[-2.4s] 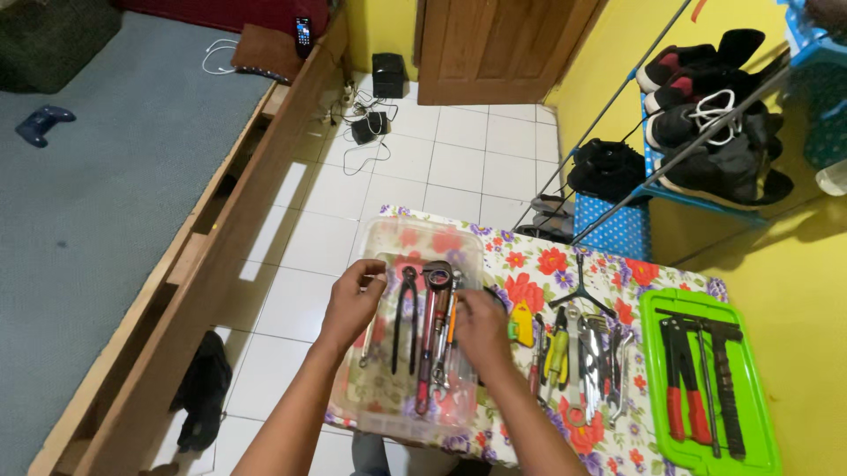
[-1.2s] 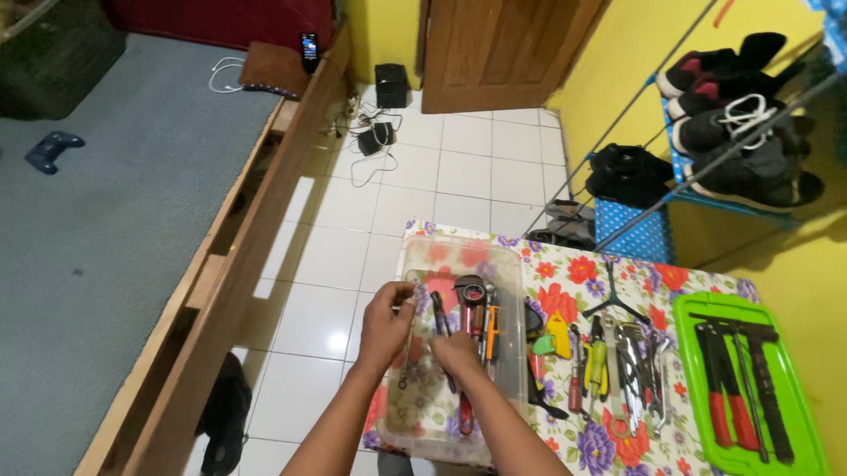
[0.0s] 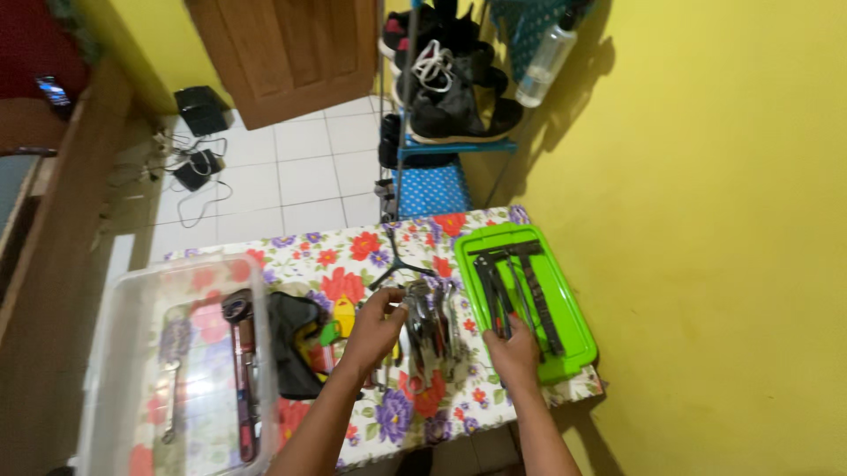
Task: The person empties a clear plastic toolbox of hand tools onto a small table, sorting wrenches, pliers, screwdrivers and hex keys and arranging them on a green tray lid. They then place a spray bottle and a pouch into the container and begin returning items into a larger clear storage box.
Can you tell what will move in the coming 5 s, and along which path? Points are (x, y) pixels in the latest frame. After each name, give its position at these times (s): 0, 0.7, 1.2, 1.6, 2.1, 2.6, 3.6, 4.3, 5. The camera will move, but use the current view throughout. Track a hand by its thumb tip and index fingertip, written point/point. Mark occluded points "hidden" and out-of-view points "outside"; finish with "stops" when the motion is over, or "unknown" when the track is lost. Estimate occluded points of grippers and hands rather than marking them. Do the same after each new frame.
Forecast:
black pincers: (498, 301) (555, 296) (549, 299) (553, 308) stops
black tape roll: (238, 307) (238, 307) (238, 307) (238, 307) (238, 307) (228, 308) (284, 307) (469, 354) (466, 357)
left hand: (405, 305)/(401, 293) (432, 291)/(429, 281) (418, 294)/(416, 286) (365, 301)/(364, 292) (199, 332)/(203, 317) (156, 334)/(168, 321) (241, 315)/(249, 305) (370, 316)/(373, 310) (320, 318)/(323, 306)
right hand: (487, 333)/(501, 320) (552, 320)/(568, 302) (562, 320)/(570, 303) (494, 309)/(499, 291) (319, 321)/(322, 302) (241, 339)/(233, 317) (282, 324)/(298, 292) (470, 366)/(473, 335) (442, 341)/(448, 310)

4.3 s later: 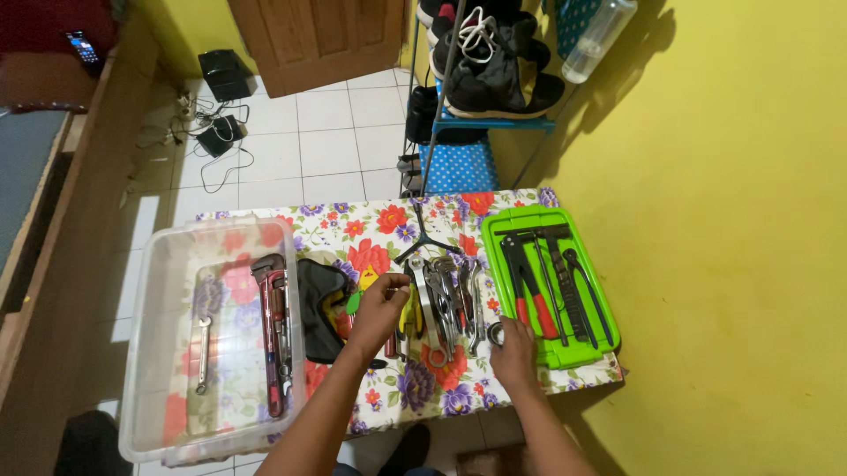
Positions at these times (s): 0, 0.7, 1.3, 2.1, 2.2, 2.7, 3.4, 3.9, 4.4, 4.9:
slim pen-like tester screwdriver: (271, 348) (271, 348) (271, 348) (278, 316) (274, 313) (270, 309) (264, 274) (456, 299) (490, 285) (487, 282)
left hand: (406, 289)/(407, 283) (358, 287)/(360, 276) (183, 308)/(190, 297) (169, 299)/(173, 284) (167, 297)/(172, 285) (164, 296)/(169, 286) (195, 296)/(199, 283) (332, 281)/(333, 267) (373, 287)/(373, 278) (365, 284)/(364, 275)
right hand: (497, 345)/(503, 315) (473, 319)/(481, 289) (309, 293)/(306, 267) (285, 345)/(298, 321) (282, 343)/(293, 326) (271, 343)/(283, 332) (267, 316)/(278, 314) (453, 323)/(460, 312) (486, 302)/(494, 299) (483, 291)/(494, 285)

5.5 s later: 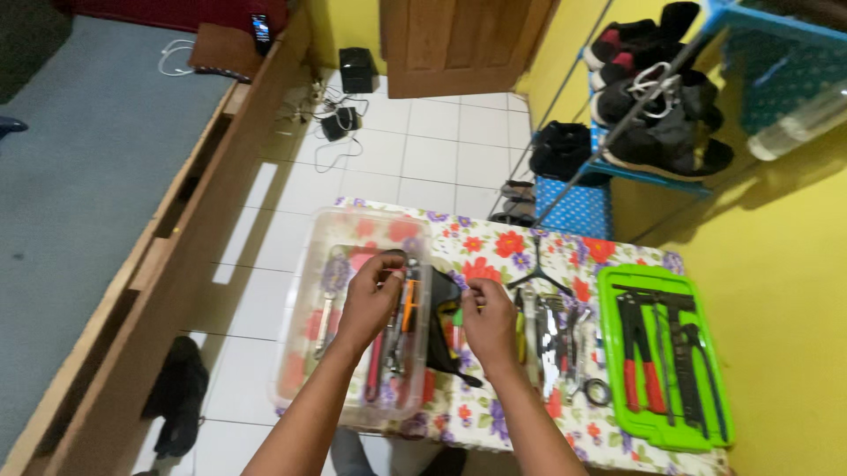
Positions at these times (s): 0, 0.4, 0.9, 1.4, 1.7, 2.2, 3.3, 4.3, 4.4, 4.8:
brown-handled screwdriver: (393, 300) (395, 299) (399, 298) (393, 304) (384, 310) (486, 289) (488, 326) (480, 327) stops
small silver combination wrench: (324, 327) (324, 327) (324, 327) (324, 327) (324, 327) (324, 327) (324, 327) (335, 333) stops
left hand: (399, 274)/(401, 261) (326, 274)/(329, 262) (327, 274)/(331, 264) (331, 276)/(335, 266) (362, 290)/(366, 279) (463, 314)/(462, 318) (431, 320)/(435, 310) (299, 294)/(294, 277) stops
right hand: (468, 292)/(472, 285) (387, 300)/(386, 282) (383, 325)/(392, 296) (378, 313)/(389, 302) (398, 291)/(407, 287) (470, 302)/(472, 298) (487, 332)/(496, 331) (320, 347)/(327, 336) (323, 348)/(332, 334) (340, 350)/(346, 330)

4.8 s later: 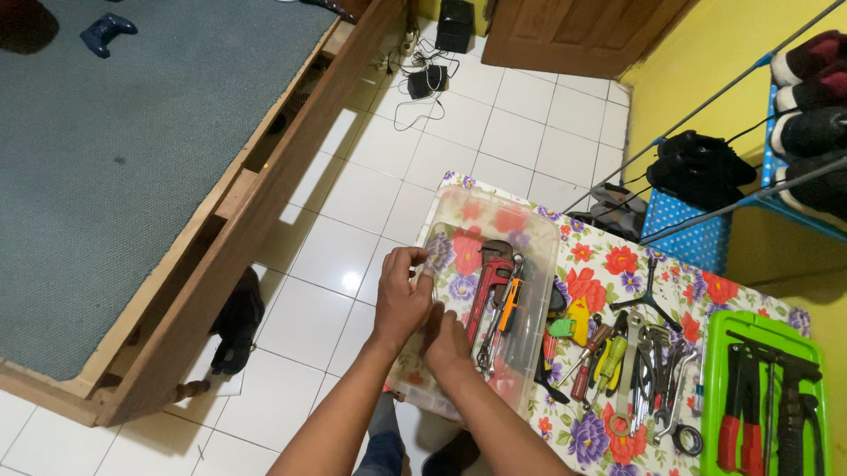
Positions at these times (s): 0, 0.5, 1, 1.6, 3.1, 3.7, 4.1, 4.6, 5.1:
small silver combination wrench: (431, 317) (441, 301) (490, 298) (616, 340) hidden hidden hidden hidden hidden
red pipe wrench: (479, 308) (479, 308) (479, 308) (479, 308) (479, 308) (481, 307) (484, 304) (514, 312) (622, 349)
left hand: (424, 272)/(423, 255) (426, 272)/(426, 255) (432, 271)/(432, 257) (524, 307)/(521, 289) (446, 273)/(447, 258) (441, 270)/(442, 258) (443, 271)/(445, 258) (456, 267)/(456, 255) (558, 281)/(559, 268)
right hand: (428, 331)/(436, 312) (433, 330)/(443, 323) (469, 320)/(472, 318) (579, 359)/(584, 361) (475, 317)/(475, 314) (466, 307)/(474, 314) (466, 301)/(470, 305) (492, 304)/(496, 316) (603, 335)/(592, 336)

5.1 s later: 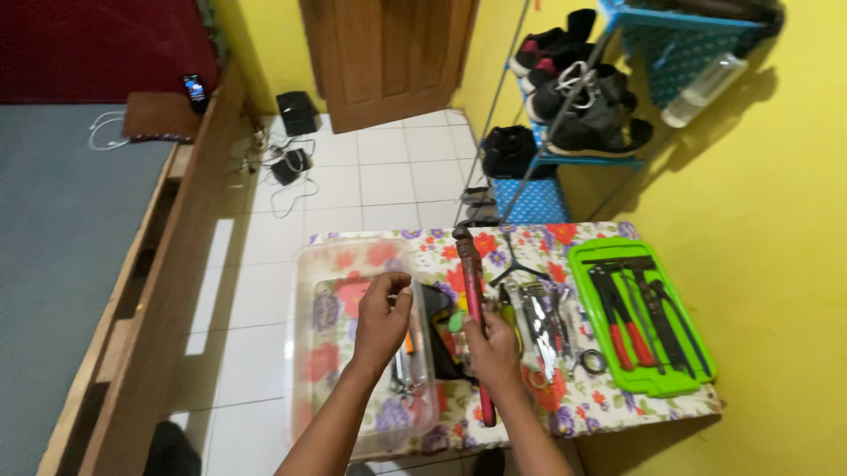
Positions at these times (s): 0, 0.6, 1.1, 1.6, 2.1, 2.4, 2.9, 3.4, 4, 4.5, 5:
red pipe wrench: (476, 321) (634, 328) (647, 333) (640, 331) stops
long silver ring spanner: (400, 346) (400, 346) (400, 346) (400, 346) (400, 346) (400, 346) (400, 346) (391, 333) (389, 323) (393, 290) (574, 305)
left hand: (407, 290)/(406, 279) (538, 292)/(535, 285) (555, 289)/(554, 283) (551, 289)/(548, 284) (537, 293)/(532, 287) (498, 292)/(495, 285) (365, 293)/(365, 285) (308, 300)/(308, 291) (304, 304)/(305, 294) (355, 286)/(356, 278) (500, 283)/(498, 274)
right hand: (466, 317)/(463, 321) (621, 335)/(624, 332) (636, 344)/(642, 345) (633, 352)/(638, 348) (644, 349)/(652, 338) (601, 334)/(609, 314) (469, 306)/(469, 294) (386, 332)/(385, 331) (386, 323)/(388, 318) (401, 302)/(406, 292) (570, 315)/(572, 306)

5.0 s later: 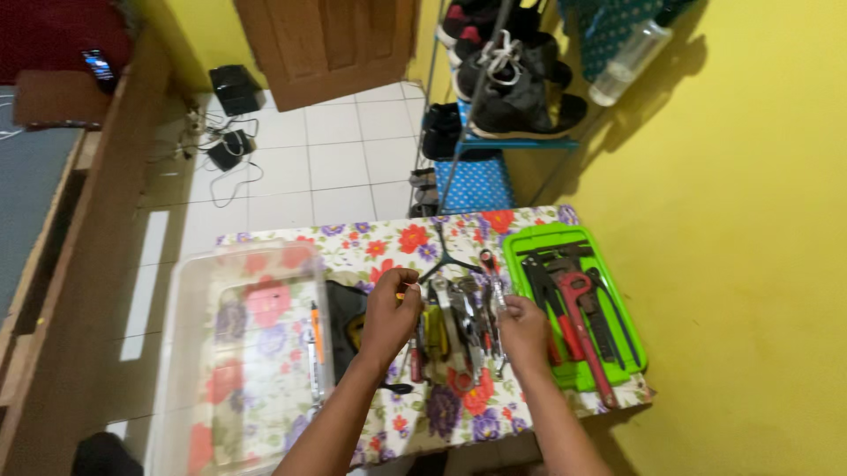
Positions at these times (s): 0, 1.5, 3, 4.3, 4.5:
long silver ring spanner: (503, 301) (607, 322) (603, 330) stops
orange utility knife: (318, 333) (318, 333) (326, 324) (294, 306) (302, 286)
left hand: (414, 286)/(414, 276) (451, 281)/(448, 274) (203, 330)/(206, 319) (220, 321)/(224, 311) (268, 324)/(270, 315)
right hand: (502, 310)/(506, 299) (599, 309)/(603, 297) (317, 332)/(321, 320) (285, 315)/(293, 315) (281, 297)/(288, 300)

